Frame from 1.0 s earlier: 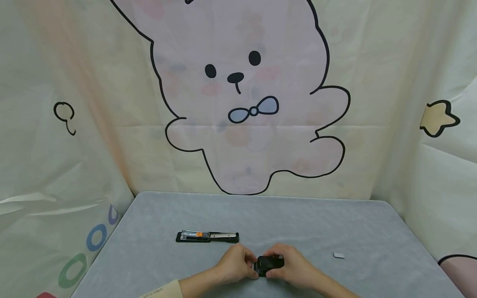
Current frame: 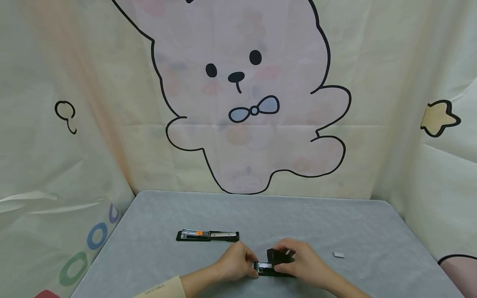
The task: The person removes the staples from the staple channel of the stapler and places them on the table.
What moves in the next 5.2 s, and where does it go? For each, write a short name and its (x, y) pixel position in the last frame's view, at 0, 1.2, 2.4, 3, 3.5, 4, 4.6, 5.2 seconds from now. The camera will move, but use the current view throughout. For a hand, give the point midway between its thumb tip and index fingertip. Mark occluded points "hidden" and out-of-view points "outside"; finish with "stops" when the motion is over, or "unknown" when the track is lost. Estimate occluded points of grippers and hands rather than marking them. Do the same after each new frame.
black stapler: (277, 268) (278, 268) (284, 268) stops
right hand: (274, 262) (294, 257) (316, 257) (328, 264) (330, 270) (325, 253) (303, 249) (285, 261)

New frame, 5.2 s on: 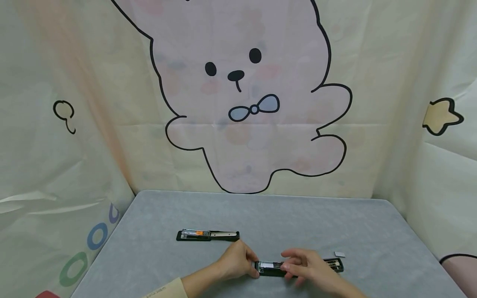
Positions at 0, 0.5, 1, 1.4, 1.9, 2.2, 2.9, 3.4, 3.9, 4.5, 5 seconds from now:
long silver staple strip: (267, 265) (267, 265) (267, 265) (266, 264) (265, 264) (266, 264) (272, 260) (289, 253) (309, 248) (342, 246) (353, 251)
right hand: (286, 261) (278, 268) (276, 268) (275, 268) (272, 269) (272, 268) (280, 265) (298, 258) (319, 253) (354, 250) (365, 254)

